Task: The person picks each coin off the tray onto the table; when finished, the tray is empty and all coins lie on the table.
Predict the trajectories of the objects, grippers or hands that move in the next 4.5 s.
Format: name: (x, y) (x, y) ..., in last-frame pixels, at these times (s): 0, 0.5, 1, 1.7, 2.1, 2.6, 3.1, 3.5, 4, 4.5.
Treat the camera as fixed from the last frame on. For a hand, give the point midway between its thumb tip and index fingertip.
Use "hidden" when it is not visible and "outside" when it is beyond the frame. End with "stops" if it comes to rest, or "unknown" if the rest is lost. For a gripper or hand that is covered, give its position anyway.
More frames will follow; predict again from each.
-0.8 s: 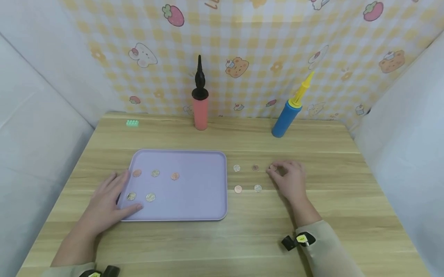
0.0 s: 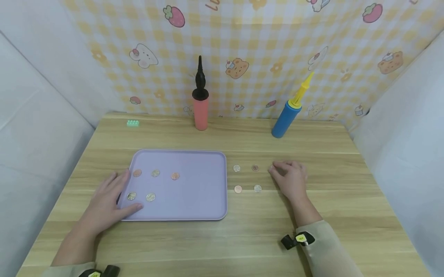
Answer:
copper coin: (175, 176) (175, 176) (175, 176) (175, 176) (175, 176) (174, 176) (180, 184) (183, 184) (182, 184) (185, 179)
right hand: (270, 167) (270, 167) (258, 163) (200, 174) (183, 177) (172, 181) (177, 185) (179, 186) (177, 187) (179, 179)

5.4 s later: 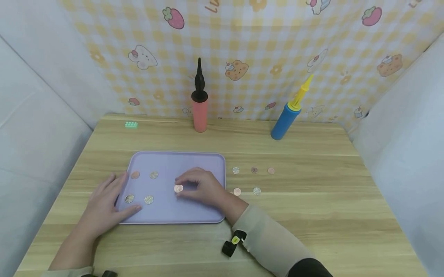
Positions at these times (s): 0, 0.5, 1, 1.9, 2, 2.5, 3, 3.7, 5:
copper coin: (178, 188) (179, 198) (204, 198) (241, 195) (246, 193) (268, 188) (275, 188) stops
right hand: (173, 191) (174, 203) (199, 202) (236, 199) (242, 197) (263, 191) (271, 191) stops

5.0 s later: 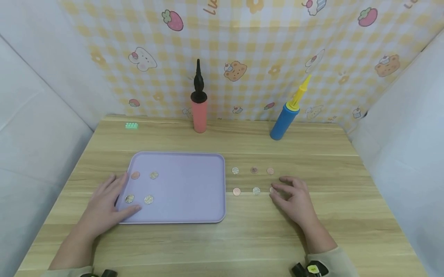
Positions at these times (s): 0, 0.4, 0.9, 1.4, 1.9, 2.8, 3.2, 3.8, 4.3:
silver coin: (148, 199) (148, 199) (148, 199) (148, 199) (148, 199) (150, 202) (155, 206) (160, 206) (159, 200)
right hand: (271, 192) (267, 188) (241, 185) (204, 189) (174, 195) (146, 205) (150, 208) (154, 211) (152, 201)

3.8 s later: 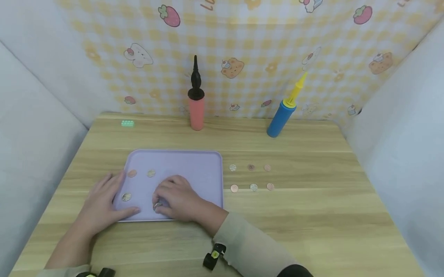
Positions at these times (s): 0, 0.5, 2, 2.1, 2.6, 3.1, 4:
silver coin: (157, 205) (156, 199) (171, 194) (174, 193) (198, 190) (226, 179) (280, 168)
right hand: (151, 210) (150, 199) (163, 198) (167, 197) (191, 190) (220, 181) (275, 170)

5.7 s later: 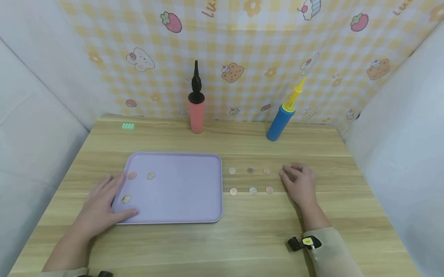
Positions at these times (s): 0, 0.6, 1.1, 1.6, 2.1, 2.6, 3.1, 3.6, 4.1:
silver coin: (151, 175) (151, 175) (151, 175) (151, 175) (151, 175) (150, 175) (152, 186) (147, 188) (147, 187)
right hand: (281, 172) (254, 171) (205, 180) (179, 185) (158, 187) (143, 182) (146, 186) (140, 190) (139, 189)

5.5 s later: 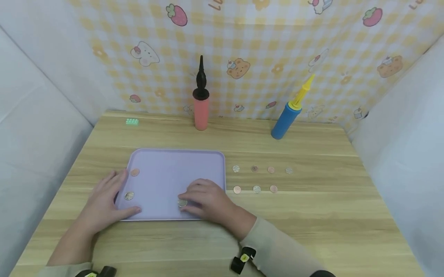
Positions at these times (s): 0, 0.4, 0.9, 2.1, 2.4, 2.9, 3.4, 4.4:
silver coin: (182, 203) (205, 197) (246, 188) (291, 190) stops
right hand: (176, 205) (200, 200) (241, 192) (288, 192) (288, 191) (288, 190) (263, 187) (179, 193)

